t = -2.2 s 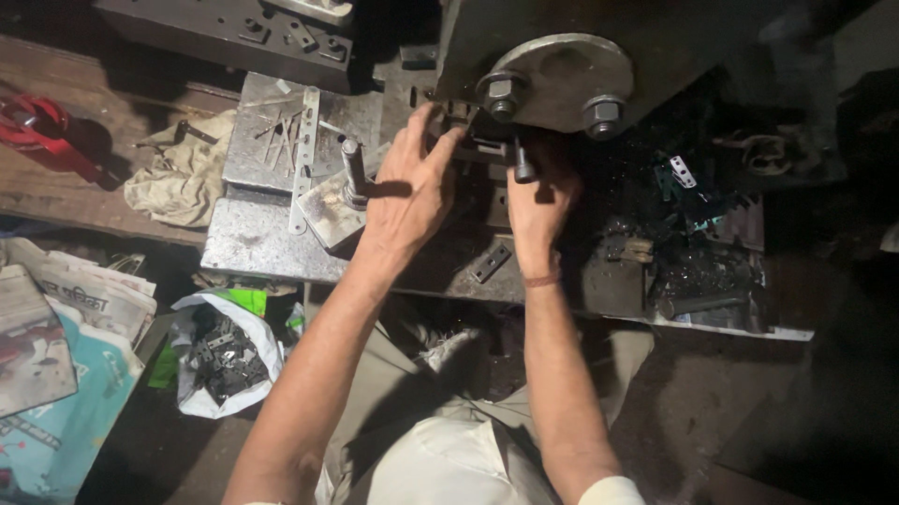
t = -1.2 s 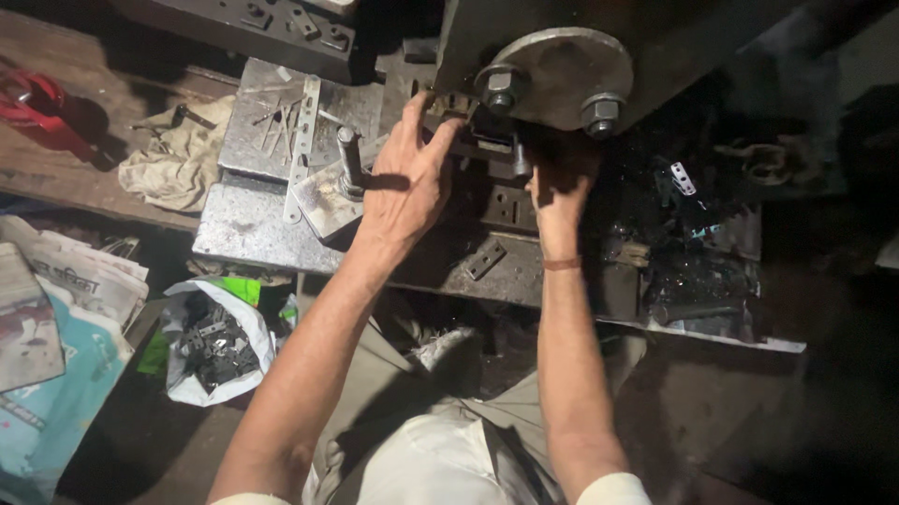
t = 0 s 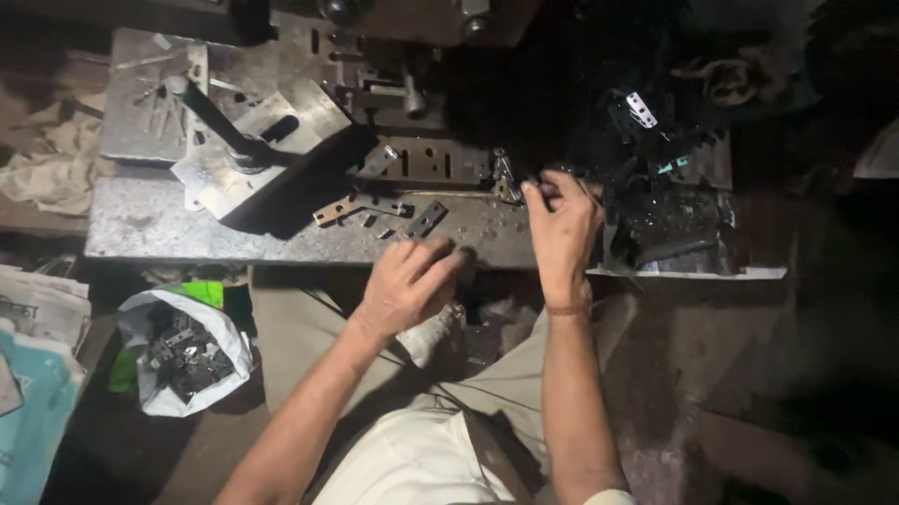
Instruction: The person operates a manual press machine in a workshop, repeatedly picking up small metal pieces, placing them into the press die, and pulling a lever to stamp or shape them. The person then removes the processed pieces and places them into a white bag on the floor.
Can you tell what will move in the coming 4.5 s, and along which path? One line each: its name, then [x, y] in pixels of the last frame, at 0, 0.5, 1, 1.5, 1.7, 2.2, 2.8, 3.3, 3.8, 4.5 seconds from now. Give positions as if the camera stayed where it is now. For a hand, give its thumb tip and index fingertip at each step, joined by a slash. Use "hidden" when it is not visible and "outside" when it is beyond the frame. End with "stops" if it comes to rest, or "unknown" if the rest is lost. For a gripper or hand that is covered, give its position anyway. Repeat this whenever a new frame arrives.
small perforated metal strip: hidden hidden [542, 181] [525, 177] [533, 188] [488, 228] [449, 151] [413, 81] [425, 128] [440, 129]
left hand: [447, 280]/[458, 247] [394, 218]/[405, 184] [367, 228]/[386, 196] [421, 259]/[437, 228] [458, 258]/[460, 226] [483, 219]/[487, 192] [329, 110]/[336, 30] [345, 106]/[313, 45] [364, 117]/[353, 76] [356, 185]/[356, 144]
right hand: [527, 184]/[545, 171] [531, 176]/[546, 170] [539, 173]/[553, 170] [529, 186]/[537, 187] [544, 204]/[546, 207] [502, 251]/[509, 230] [449, 115]/[455, 114] [450, 122]/[463, 137] [451, 141]/[450, 127] [461, 146]/[460, 133]

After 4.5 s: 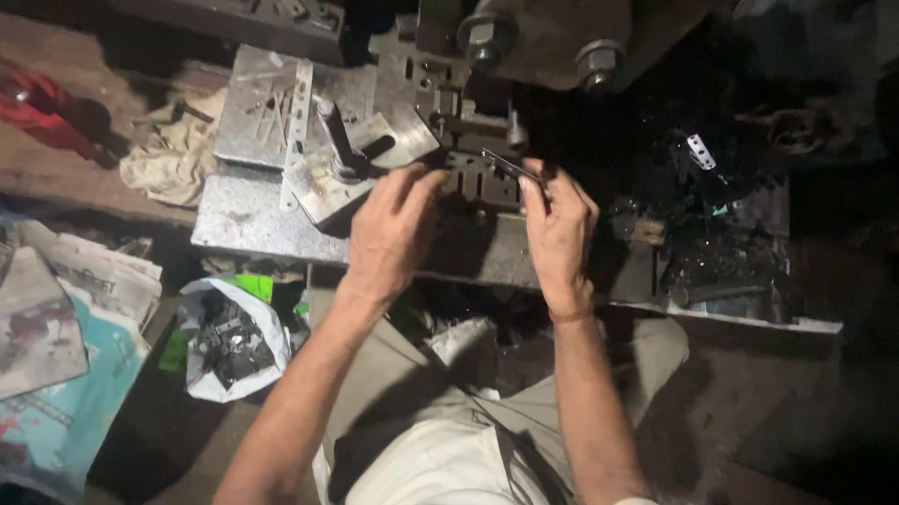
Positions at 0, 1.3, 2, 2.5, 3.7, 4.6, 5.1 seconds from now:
small perforated metal strip: [510, 166] [486, 123] [492, 116] [490, 119] [446, 188] stops
small perforated metal strip: hidden hidden hidden hidden [613, 258] [541, 282] [522, 301]
left hand: [431, 208]/[441, 173] [432, 152]/[445, 103] [435, 145]/[449, 96] [435, 148]/[442, 95] [492, 288]/[505, 267] [518, 275]/[511, 242] [515, 300]/[516, 281]
right hand: [528, 183]/[529, 171] [531, 150]/[566, 148] [529, 146]/[551, 137] [525, 137]/[527, 128] [599, 254]/[614, 245] [560, 294]/[572, 287] [522, 328]/[522, 311]

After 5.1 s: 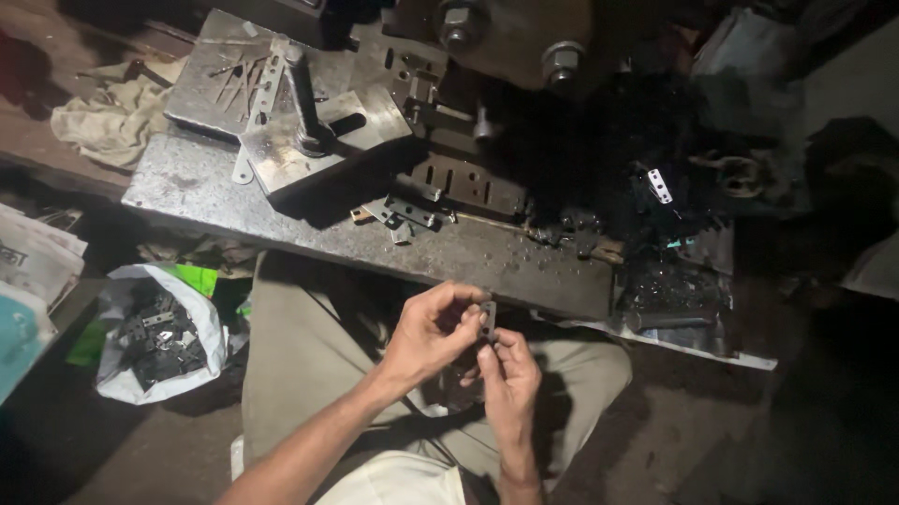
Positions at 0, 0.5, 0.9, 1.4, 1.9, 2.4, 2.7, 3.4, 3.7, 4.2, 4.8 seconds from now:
small perforated metal strip: [486, 321] [528, 260] [507, 225] [478, 177] [445, 124] [457, 149] [512, 183] [467, 129] [461, 126] [467, 126] [449, 153]
left hand: [479, 319]/[481, 300] [410, 247]/[405, 214] [388, 149]/[416, 73] [406, 145]/[402, 80] [398, 139]/[387, 72] [400, 139]/[409, 106] [407, 167]/[413, 137] [411, 139]/[413, 94] [408, 147]/[427, 109] [412, 151]/[427, 102] [418, 156]/[412, 90]
right hand: [483, 350]/[484, 332] [518, 286]/[533, 264] [509, 165]/[519, 172] [504, 176]/[512, 172] [495, 163]/[499, 158] [489, 172]/[482, 163] [526, 198]/[526, 195] [508, 158]/[518, 150] [508, 157]/[533, 155] [504, 156]/[507, 148] [535, 205]/[548, 193]

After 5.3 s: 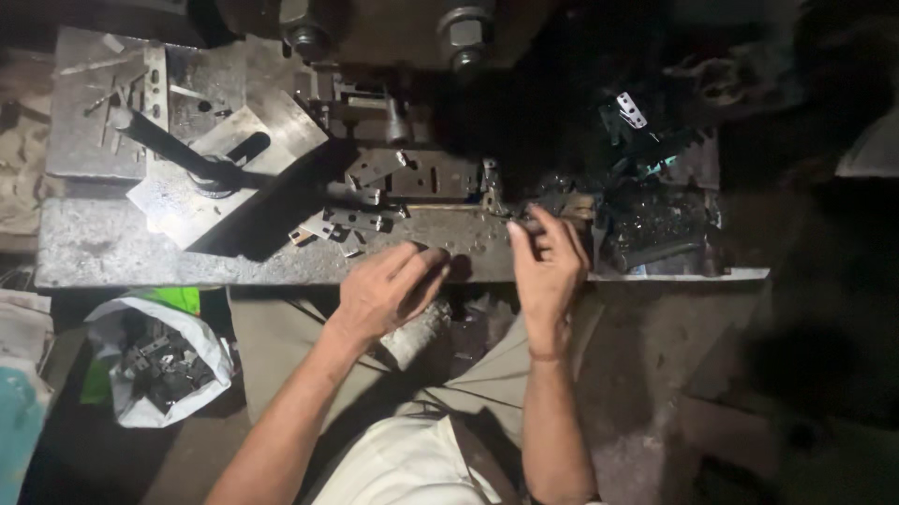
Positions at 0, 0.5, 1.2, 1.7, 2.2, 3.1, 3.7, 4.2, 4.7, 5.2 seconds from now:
small perforated metal strip: hidden [502, 204] [457, 237] [458, 167] [438, 148] [400, 114] [425, 144] [484, 162] [397, 87] [381, 89]
left hand: [442, 269]/[439, 255] [439, 269]/[436, 246] [433, 224]/[431, 201] [315, 153]/[296, 86] [313, 136]/[313, 58] [334, 141]/[286, 62] [336, 123]/[347, 81] [339, 164]/[338, 140] [325, 131]/[290, 72] [336, 142]/[322, 77]
right hand: [520, 226]/[538, 205] [486, 204]/[504, 184] [473, 249]/[474, 242] [456, 198]/[467, 176] [436, 128]/[443, 132] [429, 140]/[433, 139] [452, 163]/[445, 153] [483, 171]/[486, 163] [455, 112]/[493, 102] [431, 103]/[437, 90]

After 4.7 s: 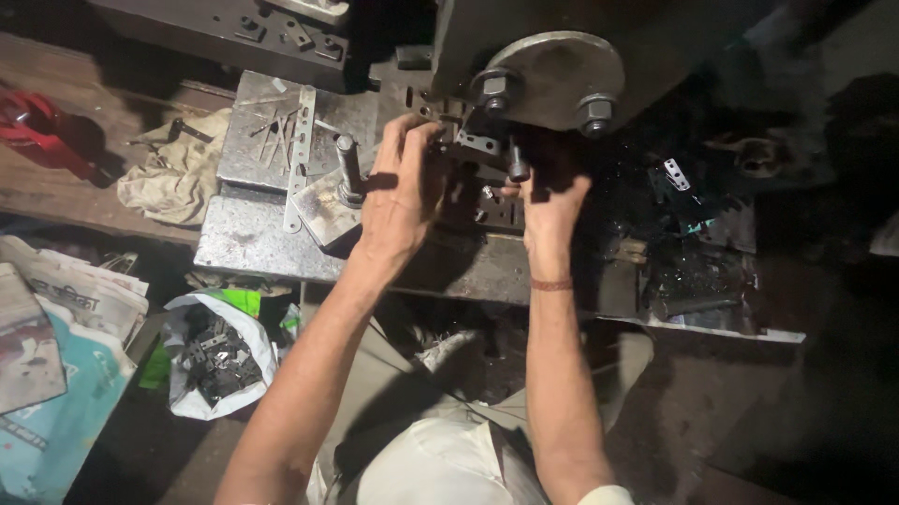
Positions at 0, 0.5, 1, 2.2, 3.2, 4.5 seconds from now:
small perforated metal strip: [479, 142] [481, 143] [484, 141] [479, 145] [461, 198] [461, 198]
small perforated metal strip: hidden hidden hidden hidden [604, 272] [531, 279]
left hand: [442, 170]/[435, 123] [444, 180]/[449, 129] [444, 175]/[444, 125] [438, 165]/[421, 114] [514, 293]/[526, 274] [524, 281]/[521, 254]
right hand: [527, 169]/[559, 165] [515, 159]/[523, 150] [517, 168]/[520, 161] [530, 172]/[527, 148] [592, 270]/[610, 259] [535, 301]/[536, 294]

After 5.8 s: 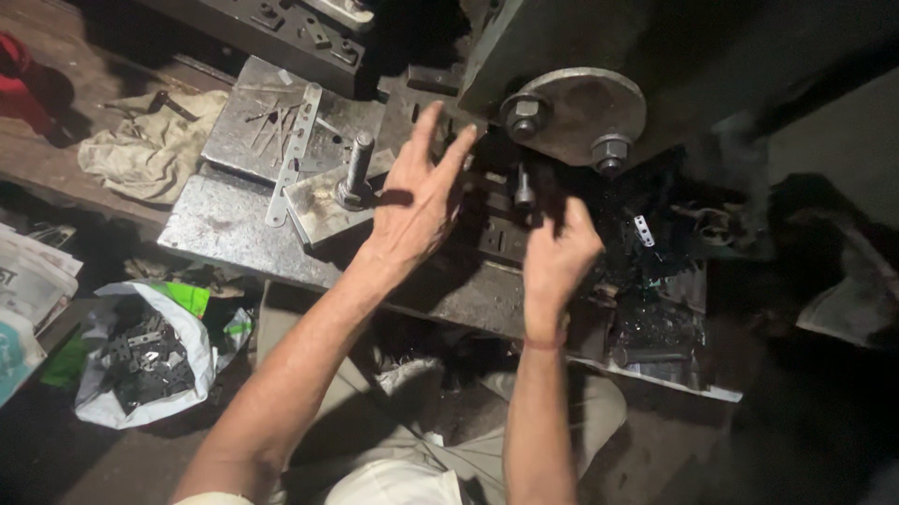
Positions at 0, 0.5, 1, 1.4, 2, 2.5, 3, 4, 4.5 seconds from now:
small perforated metal strip: hidden hidden [493, 179] [486, 175] [493, 182] [541, 228] [508, 234] [488, 173] [490, 177]
left hand: [452, 185]/[461, 131] [442, 183]/[445, 145] [453, 194]/[451, 136] [443, 185]/[448, 132] [449, 189]/[467, 170] [442, 225]/[451, 210] [485, 231]/[484, 216] [443, 182]/[443, 139] [436, 188]/[456, 149]
right hand: [535, 204]/[534, 210] [531, 223]/[539, 227] [529, 216]/[537, 229] [524, 211]/[535, 223] [532, 201]/[530, 186] [560, 248]/[560, 234] [527, 249]/[526, 237] [528, 211]/[563, 208] [518, 200]/[542, 202]

